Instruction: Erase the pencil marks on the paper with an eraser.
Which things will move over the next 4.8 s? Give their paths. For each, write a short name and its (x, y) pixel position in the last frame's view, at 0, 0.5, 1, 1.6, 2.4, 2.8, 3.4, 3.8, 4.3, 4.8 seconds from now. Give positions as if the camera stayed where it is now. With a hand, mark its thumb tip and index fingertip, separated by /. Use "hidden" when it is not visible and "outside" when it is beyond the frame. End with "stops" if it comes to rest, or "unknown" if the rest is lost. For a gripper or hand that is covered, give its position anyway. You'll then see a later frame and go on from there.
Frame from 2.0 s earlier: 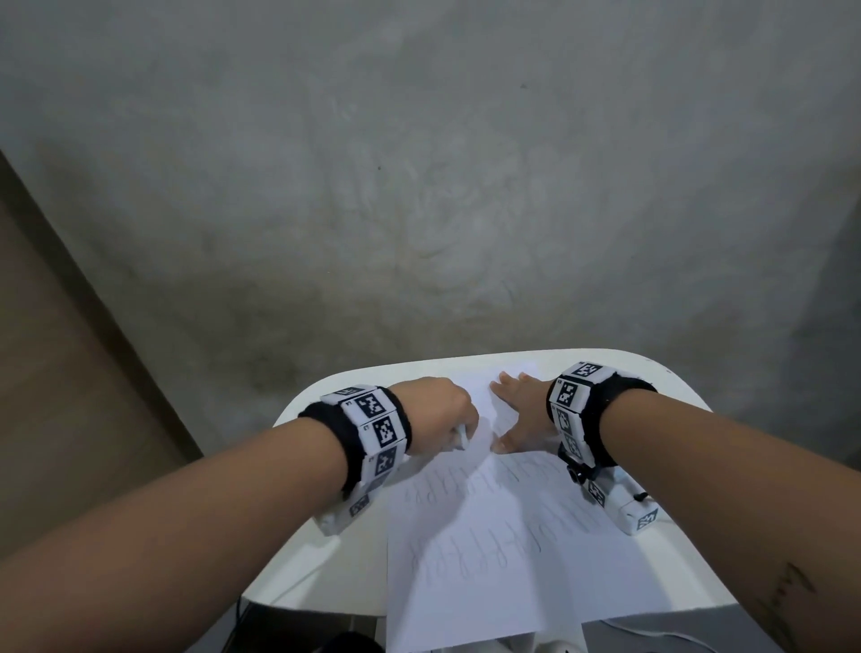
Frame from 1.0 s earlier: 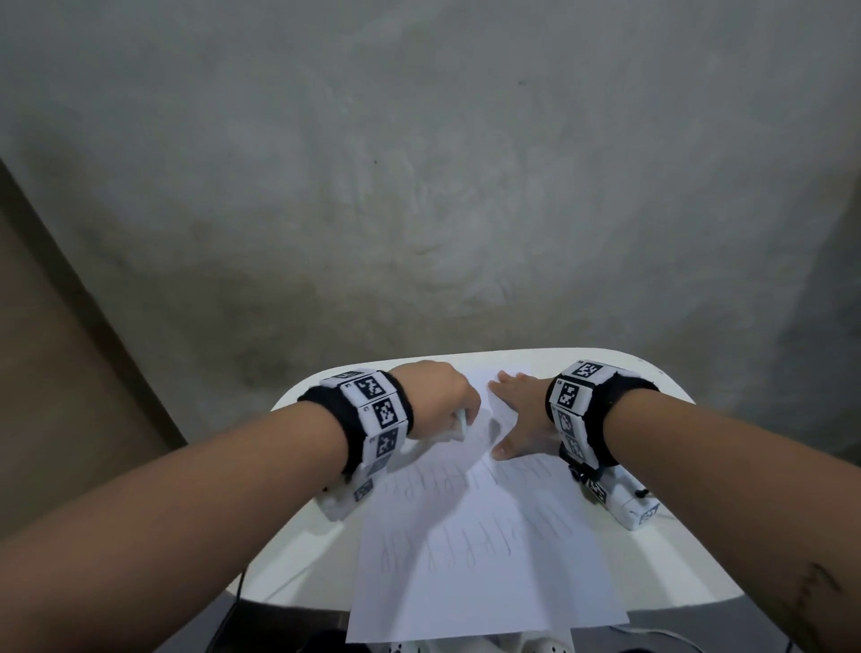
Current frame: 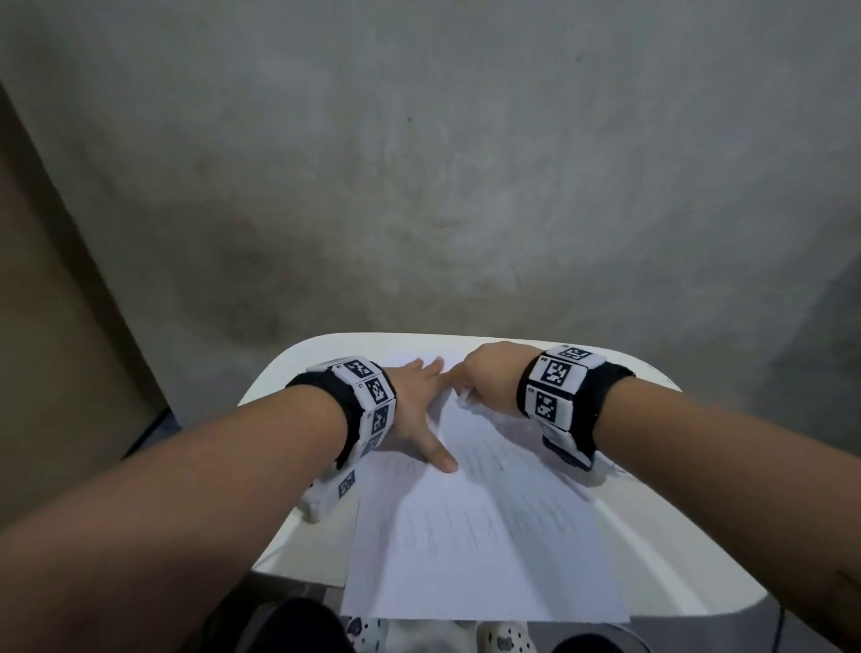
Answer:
white eraser: (464, 394) (485, 414) (510, 420) (479, 399) (489, 387) (505, 389) (528, 396) (524, 399) (552, 413) (517, 404)
right hand: (473, 395)/(471, 398) (493, 417)/(480, 420) (517, 424)/(499, 427) (494, 396)/(479, 401) (505, 383)/(490, 388) (526, 383)/(508, 400) (544, 395)/(526, 401) (538, 398)/(520, 402) (574, 409)/(551, 419) (526, 404)/(511, 408)

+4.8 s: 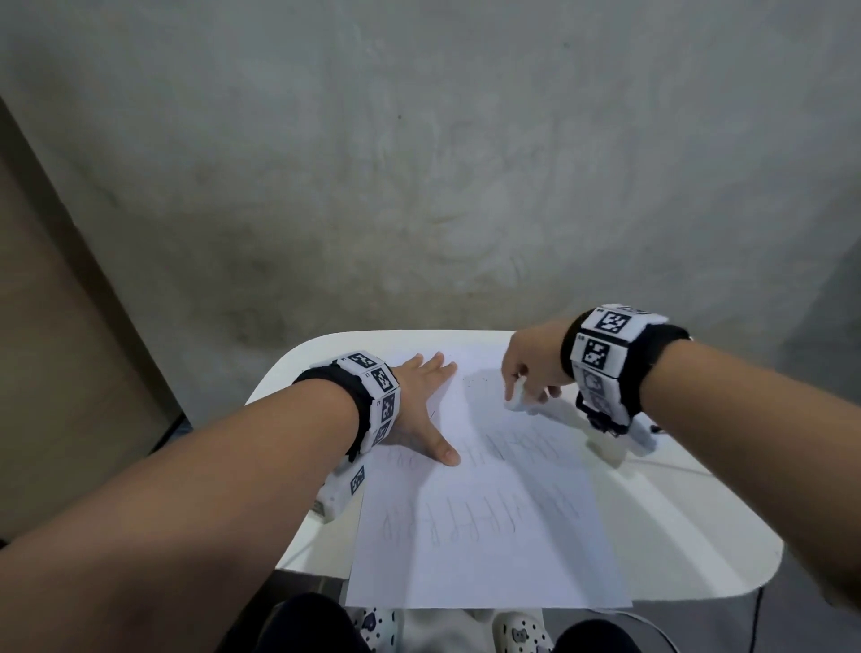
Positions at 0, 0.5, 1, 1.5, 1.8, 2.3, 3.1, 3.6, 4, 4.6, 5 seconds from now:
white eraser: (517, 394) (503, 392) (540, 416) (519, 405) (557, 454) (549, 448) (510, 426) (517, 435) (502, 429) (517, 452) (517, 455)
right hand: (526, 394)/(511, 399) (509, 390)/(501, 392) (547, 416)/(532, 418) (530, 401)/(514, 407) (569, 454)/(546, 469) (562, 439)/(547, 451) (517, 423)/(513, 430) (521, 438)/(506, 436) (505, 432)/(492, 430) (520, 460)/(506, 457) (516, 463)/(505, 459)

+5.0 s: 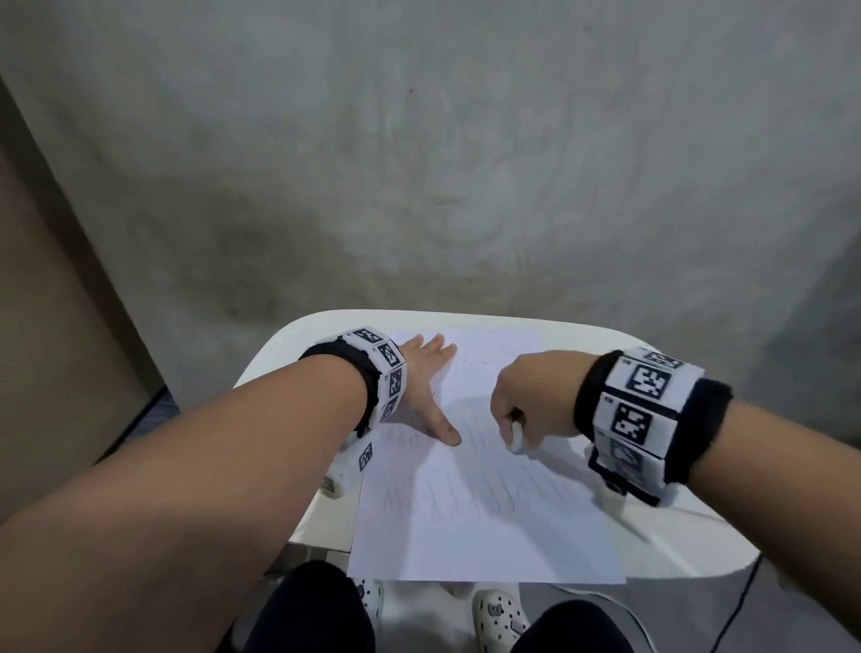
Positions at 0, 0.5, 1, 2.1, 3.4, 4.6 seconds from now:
white eraser: (517, 436) (504, 426) (482, 403) (499, 433) (468, 414) (451, 420)
left hand: (454, 443)/(452, 341) (453, 440)/(451, 339) (454, 442)/(454, 339) (454, 440)/(452, 340) (455, 436)/(457, 346) (432, 407)/(437, 343)
right hand: (516, 444)/(504, 440) (502, 431)/(491, 427) (486, 414)/(474, 406) (503, 438)/(489, 436) (470, 416)/(457, 417) (454, 417)/(444, 424)

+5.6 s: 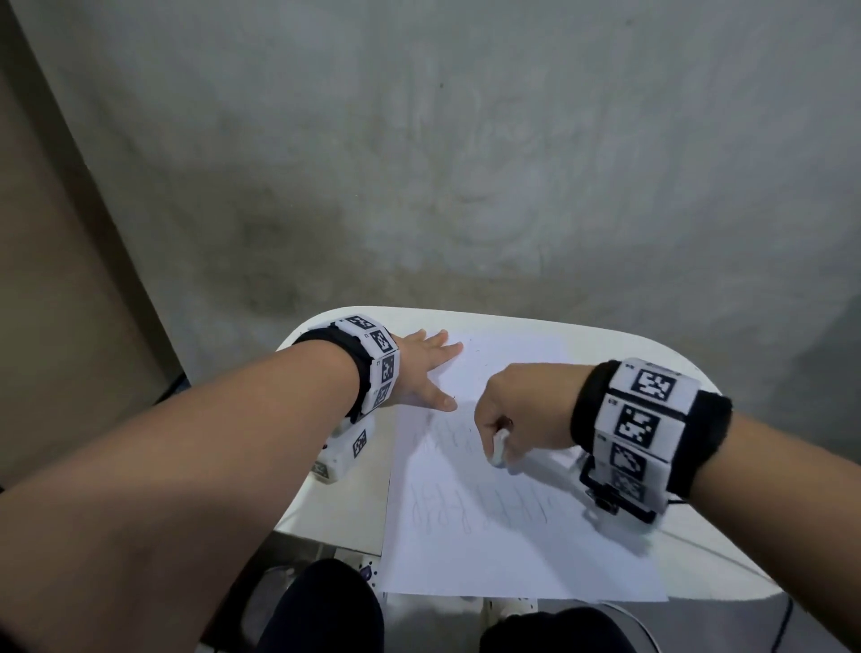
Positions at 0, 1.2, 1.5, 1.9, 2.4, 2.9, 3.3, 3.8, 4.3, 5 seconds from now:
white eraser: (499, 447) (477, 443) (462, 411) (461, 407) (464, 408) (452, 431) (452, 429) (442, 402) (433, 415) (423, 398)
left hand: (454, 404)/(459, 340) (450, 407)/(457, 340) (453, 407)/(464, 345) (455, 409)/(464, 345) (435, 391)/(440, 337) (433, 394)/(439, 340) (434, 394)/(439, 339) (440, 394)/(443, 341) (437, 400)/(439, 343) (426, 401)/(440, 344)
right hand: (501, 462)/(492, 459) (482, 446)/(465, 446) (465, 419)/(450, 413) (463, 413)/(452, 413) (466, 416)/(463, 411) (461, 427)/(449, 445) (456, 428)/(446, 437) (446, 414)/(439, 415) (432, 421)/(423, 417) (420, 415)/(407, 404)

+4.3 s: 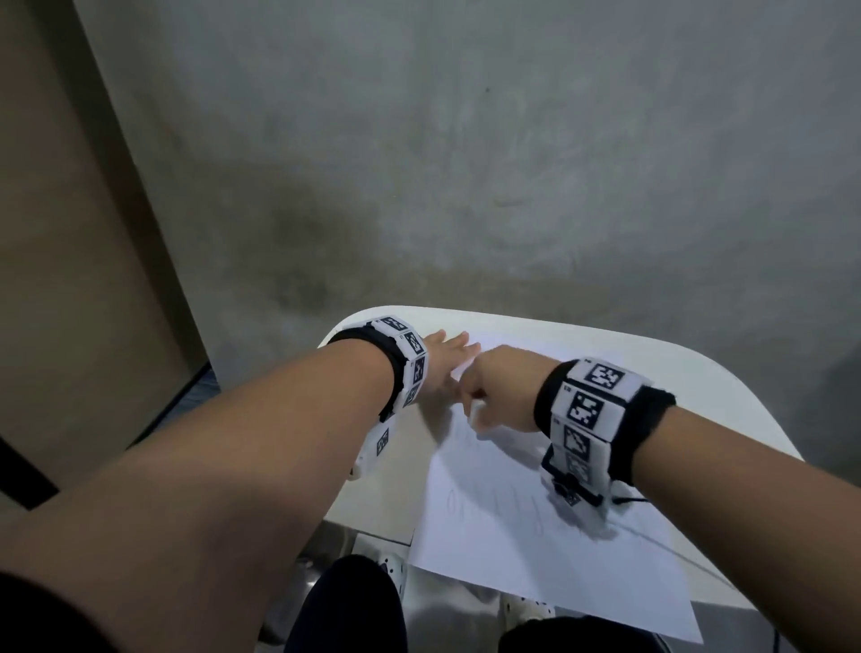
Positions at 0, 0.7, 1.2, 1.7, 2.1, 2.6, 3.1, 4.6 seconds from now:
white eraser: (478, 415) (468, 398) (469, 414) (476, 436) (495, 411) (474, 432) (464, 396) (602, 403)
white sheet of paper: (541, 458) (541, 458) (541, 458) (541, 458) (557, 452) (560, 449) (560, 449) (554, 444)
left hand: (478, 400)/(477, 344) (467, 401)/(478, 345) (466, 398)/(482, 345) (481, 406)/(479, 345) (472, 397)/(470, 341) (461, 397)/(473, 343) (468, 403)/(474, 355) (551, 504)/(558, 432)
right hand: (477, 420)/(467, 416) (465, 414)/(452, 402) (468, 424)/(455, 418) (478, 449)/(472, 448) (496, 421)/(491, 417) (476, 437)/(464, 440) (463, 411)/(451, 406) (602, 395)/(602, 409)

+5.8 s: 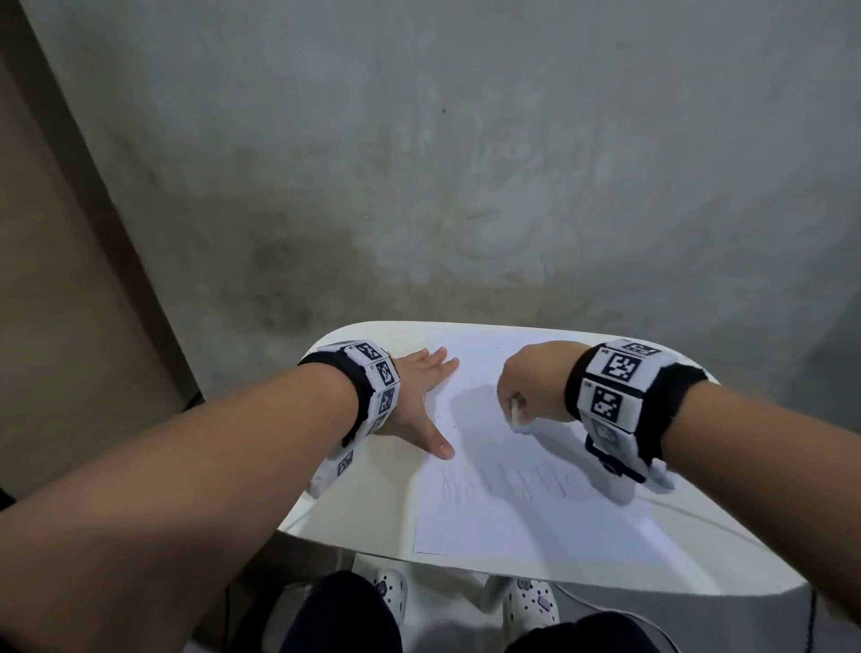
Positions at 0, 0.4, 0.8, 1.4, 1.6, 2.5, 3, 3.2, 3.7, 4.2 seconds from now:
white eraser: (517, 413) (491, 395) (450, 419) (442, 461) (446, 448) (435, 440) (450, 460) (460, 477) (469, 465) (458, 440)
left hand: (448, 453)/(455, 356) (454, 439)/(456, 351) (443, 422)/(447, 347) (443, 426)/(450, 353) (440, 431)/(448, 354) (428, 413)/(444, 348) (441, 422)/(448, 348) (450, 427)/(450, 349) (449, 423)/(448, 348) (457, 432)/(448, 350)
right hand: (525, 405)/(516, 421) (486, 387)/(483, 397) (457, 408)/(453, 428) (457, 440)/(458, 448) (450, 439)/(439, 431) (434, 434)/(429, 434) (454, 454)/(457, 455) (466, 482)/(471, 481) (471, 471)/(471, 470) (465, 451)/(470, 451)

